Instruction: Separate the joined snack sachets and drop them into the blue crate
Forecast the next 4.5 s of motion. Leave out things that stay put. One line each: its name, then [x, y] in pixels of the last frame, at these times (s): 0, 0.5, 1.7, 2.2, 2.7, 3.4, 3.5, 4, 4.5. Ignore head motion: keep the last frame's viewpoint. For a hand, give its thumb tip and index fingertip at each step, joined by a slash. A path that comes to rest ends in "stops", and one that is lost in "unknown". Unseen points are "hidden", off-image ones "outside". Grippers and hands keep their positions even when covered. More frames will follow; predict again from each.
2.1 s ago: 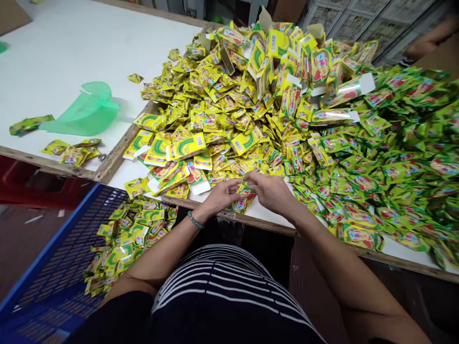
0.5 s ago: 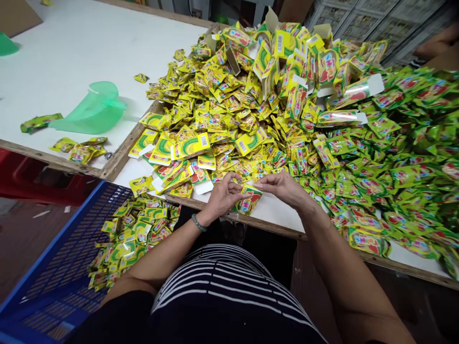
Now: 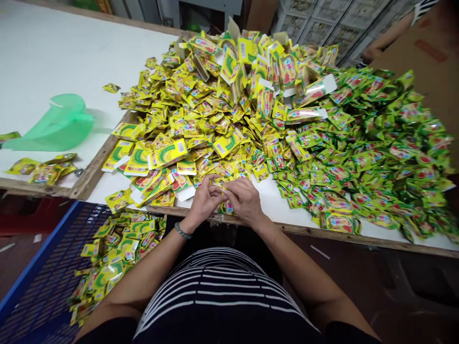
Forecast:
yellow watermelon-print carton: [227, 143] [227, 143] [227, 143] [227, 144] [226, 162] [229, 191] stops
green snack sachets: hidden [281, 181] [244, 194] [247, 204] [266, 187] [249, 183] [244, 185] [242, 179] [235, 178]
left hand: [233, 195]/[222, 179] [118, 204]/[115, 195] [241, 191]/[230, 186] [236, 168]/[230, 165] [230, 170]/[229, 162] [238, 199]/[236, 193] [239, 199]/[236, 193] [238, 195]/[235, 188] [237, 193]/[234, 187]
right hand: [224, 190]/[218, 189] [280, 186]/[278, 182] [236, 194]/[244, 181] [243, 202]/[244, 199] [259, 186]/[261, 185] [242, 188]/[240, 185] [241, 189]/[240, 187] [238, 185]/[238, 167] [234, 182]/[233, 167]

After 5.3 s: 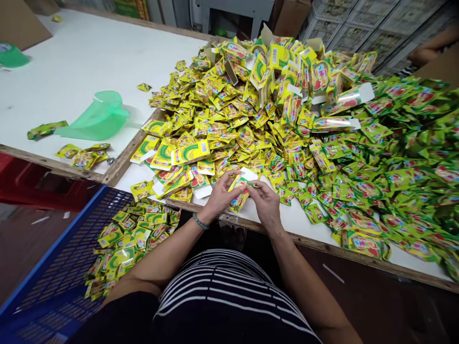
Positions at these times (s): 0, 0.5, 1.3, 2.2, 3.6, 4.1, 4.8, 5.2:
yellow watermelon-print carton: hidden hidden hidden hidden [172, 196] [191, 199] [188, 189] [188, 189]
green snack sachets: hidden hidden hidden [280, 169] [191, 220] [217, 210] [275, 213] [288, 203]
yellow snack sachet: hidden hidden hidden hidden hidden hidden [243, 214] [265, 197]
right hand: [249, 187]/[250, 184] [248, 188]/[246, 187] [252, 189]/[249, 192] [276, 170]/[275, 165] [194, 221]/[187, 215] [214, 211]/[216, 204] [271, 213]/[276, 209] [288, 200]/[289, 198]

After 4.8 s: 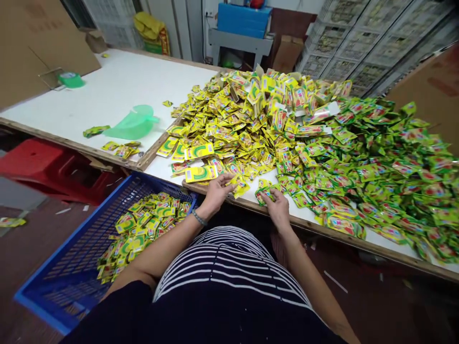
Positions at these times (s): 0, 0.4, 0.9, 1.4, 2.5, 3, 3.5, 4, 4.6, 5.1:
yellow watermelon-print carton: [207, 164] [207, 164] [207, 164] [237, 172] [240, 170] [241, 170] [242, 172] [244, 166] [244, 175] [245, 178]
green snack sachets: [265, 192] [272, 180] [247, 174] [260, 182] [254, 166] [252, 167] [249, 168] [250, 163] hidden hidden
yellow snack sachet: [239, 185] [256, 178] [244, 181] hidden hidden hidden hidden hidden hidden hidden
left hand: [241, 184]/[235, 176] [260, 177]/[250, 175] [248, 176]/[243, 174] [237, 177]/[241, 175] [251, 177]/[250, 175] [251, 176]/[249, 173] [252, 176]/[249, 176] [255, 173]/[250, 172] [252, 178]/[250, 178] [250, 178]/[245, 175]
right hand: [261, 191]/[266, 191] [272, 177]/[275, 179] [247, 173]/[249, 175] [254, 182]/[257, 181] [248, 165]/[249, 164] [248, 166]/[253, 170] [249, 165]/[250, 169] [252, 161]/[253, 165] [248, 174]/[248, 176] [253, 177]/[253, 177]

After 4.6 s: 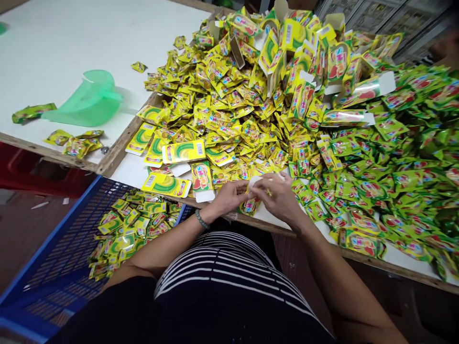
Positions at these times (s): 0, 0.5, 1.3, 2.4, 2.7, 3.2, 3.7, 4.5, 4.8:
yellow watermelon-print carton: [166, 184] [166, 184] [166, 184] [175, 189] [193, 194] [250, 191] [246, 192] [239, 193] [228, 194]
green snack sachets: hidden hidden hidden hidden [307, 191] [281, 196] [273, 184] [256, 184] [246, 178]
left hand: [260, 198]/[256, 194] [258, 198]/[249, 188] [257, 197]/[246, 183] [165, 197]/[173, 183] [173, 198]/[193, 192] [255, 197]/[248, 189] unknown
right hand: [254, 190]/[253, 190] [260, 192]/[259, 189] [255, 188]/[254, 191] [277, 186]/[275, 181] [301, 191]/[303, 189] [275, 195]/[283, 194] [285, 180]/[285, 185] [258, 177]/[260, 185] [247, 168]/[248, 171]

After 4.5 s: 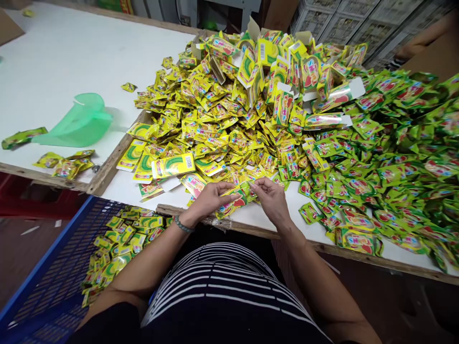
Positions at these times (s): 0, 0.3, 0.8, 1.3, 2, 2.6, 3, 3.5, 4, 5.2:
yellow watermelon-print carton: [231, 202] [220, 203] [223, 204] [228, 207] [235, 206] [237, 198] [233, 206] [237, 210] [239, 209] hidden
green snack sachets: [247, 190] [238, 185] [238, 190] hidden hidden hidden hidden hidden hidden hidden
yellow snack sachet: hidden hidden [259, 185] [249, 189] hidden hidden hidden hidden hidden hidden
left hand: [243, 198]/[241, 190] [231, 197]/[228, 191] [233, 197]/[230, 192] [239, 203]/[237, 194] [246, 202]/[244, 189] [242, 189]/[235, 175] [242, 195]/[233, 185] [246, 202]/[239, 190] [247, 203]/[242, 189] [169, 205]/[168, 194]
right hand: [249, 184]/[252, 191] [239, 175]/[240, 178] [257, 182]/[262, 180] [248, 195]/[256, 194] [251, 192]/[250, 192] [251, 194]/[253, 185] [247, 198]/[243, 187] [249, 198]/[248, 196] [253, 198]/[249, 196] [267, 191]/[270, 185]

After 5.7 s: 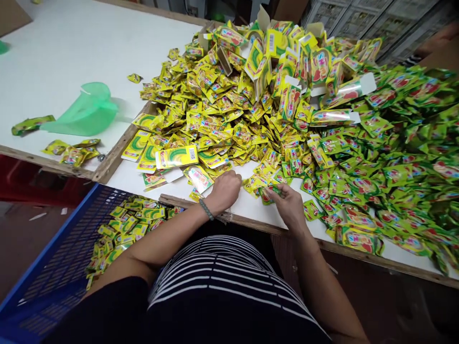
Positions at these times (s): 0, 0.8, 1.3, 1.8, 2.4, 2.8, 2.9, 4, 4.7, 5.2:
yellow watermelon-print carton: [199, 180] [199, 180] [199, 180] [199, 180] [199, 180] [199, 180] [199, 180] [244, 197] [240, 199] [240, 199]
green and yellow snack sachets: [268, 193] [249, 190] [252, 191] [251, 189] [251, 196] [250, 188] [252, 191] [273, 169] [254, 177] [247, 186]
left hand: [236, 186]/[239, 186] [250, 196]/[241, 188] [255, 199]/[248, 191] [250, 190]/[248, 190] [253, 194]/[249, 202] [253, 191]/[248, 190] [249, 192]/[244, 182] [254, 193]/[245, 191] [248, 193]/[244, 189] [248, 195]/[247, 189]
right hand: [267, 189]/[271, 190] [254, 186]/[260, 185] [254, 186]/[260, 186] [257, 184]/[260, 181] [251, 191]/[247, 186] [251, 187]/[249, 184] [251, 187]/[250, 187] [268, 174]/[266, 168] [246, 180]/[253, 178] [245, 184]/[242, 177]

